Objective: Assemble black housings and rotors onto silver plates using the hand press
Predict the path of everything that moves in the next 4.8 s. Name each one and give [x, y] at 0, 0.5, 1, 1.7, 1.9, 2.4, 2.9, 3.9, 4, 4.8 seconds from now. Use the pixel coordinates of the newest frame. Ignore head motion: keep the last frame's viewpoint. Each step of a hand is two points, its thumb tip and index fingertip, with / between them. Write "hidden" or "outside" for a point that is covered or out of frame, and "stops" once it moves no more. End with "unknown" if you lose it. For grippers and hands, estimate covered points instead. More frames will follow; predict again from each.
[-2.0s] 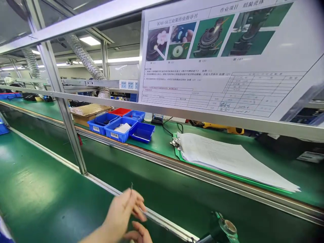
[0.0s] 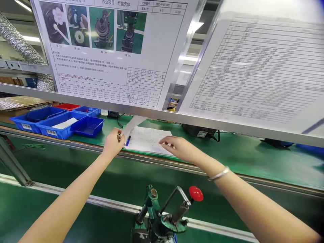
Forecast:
white top sheet of paper: [134, 124] [119, 124] [118, 122] [119, 122] [120, 122] stops
ballpoint pen with black grip: [130, 138] [141, 140] [143, 141] [145, 147] [147, 140] [149, 134] [150, 128] [159, 125] [163, 125] [156, 142]
blue pen cap: [128, 142] [133, 141] [134, 143] [132, 145] [132, 143] [131, 143] [133, 146] [130, 147] [127, 144] [139, 150]
left hand: [124, 135]/[123, 133] [121, 137]/[112, 132] [127, 141]/[130, 138] [133, 145]/[129, 147] [134, 145]/[129, 147] [130, 144]/[128, 147] [134, 147]/[130, 148] [129, 147]/[128, 148] [128, 145]/[129, 146] [138, 150]/[137, 152]
right hand: [162, 144]/[158, 145] [141, 141]/[140, 143] [141, 143]/[142, 144] [150, 152]/[145, 153] [145, 142]/[141, 143] [152, 117]/[152, 123] [142, 127]/[145, 134] [153, 122]/[154, 129] [159, 122]/[160, 128] [149, 144]/[151, 147]

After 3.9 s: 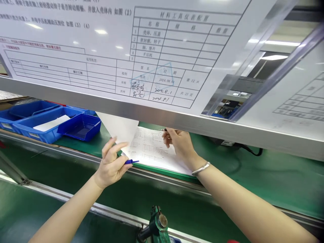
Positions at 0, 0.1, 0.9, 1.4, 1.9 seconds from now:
white top sheet of paper: [119, 127] [119, 128] [120, 128] [121, 130] [138, 128]
ballpoint pen with black grip: [173, 130] [180, 131] [171, 162] [169, 173] [215, 148]
blue pen cap: [131, 162] [127, 158] [144, 168] [150, 188] [202, 150]
left hand: [130, 161]/[129, 161] [128, 158]/[129, 160] [142, 167]/[141, 169] [150, 191]/[144, 185] [141, 153]/[143, 139]
right hand: [164, 126]/[165, 135] [173, 126]/[174, 134] [160, 164]/[161, 166] [161, 174]/[160, 176] [211, 139]/[212, 147]

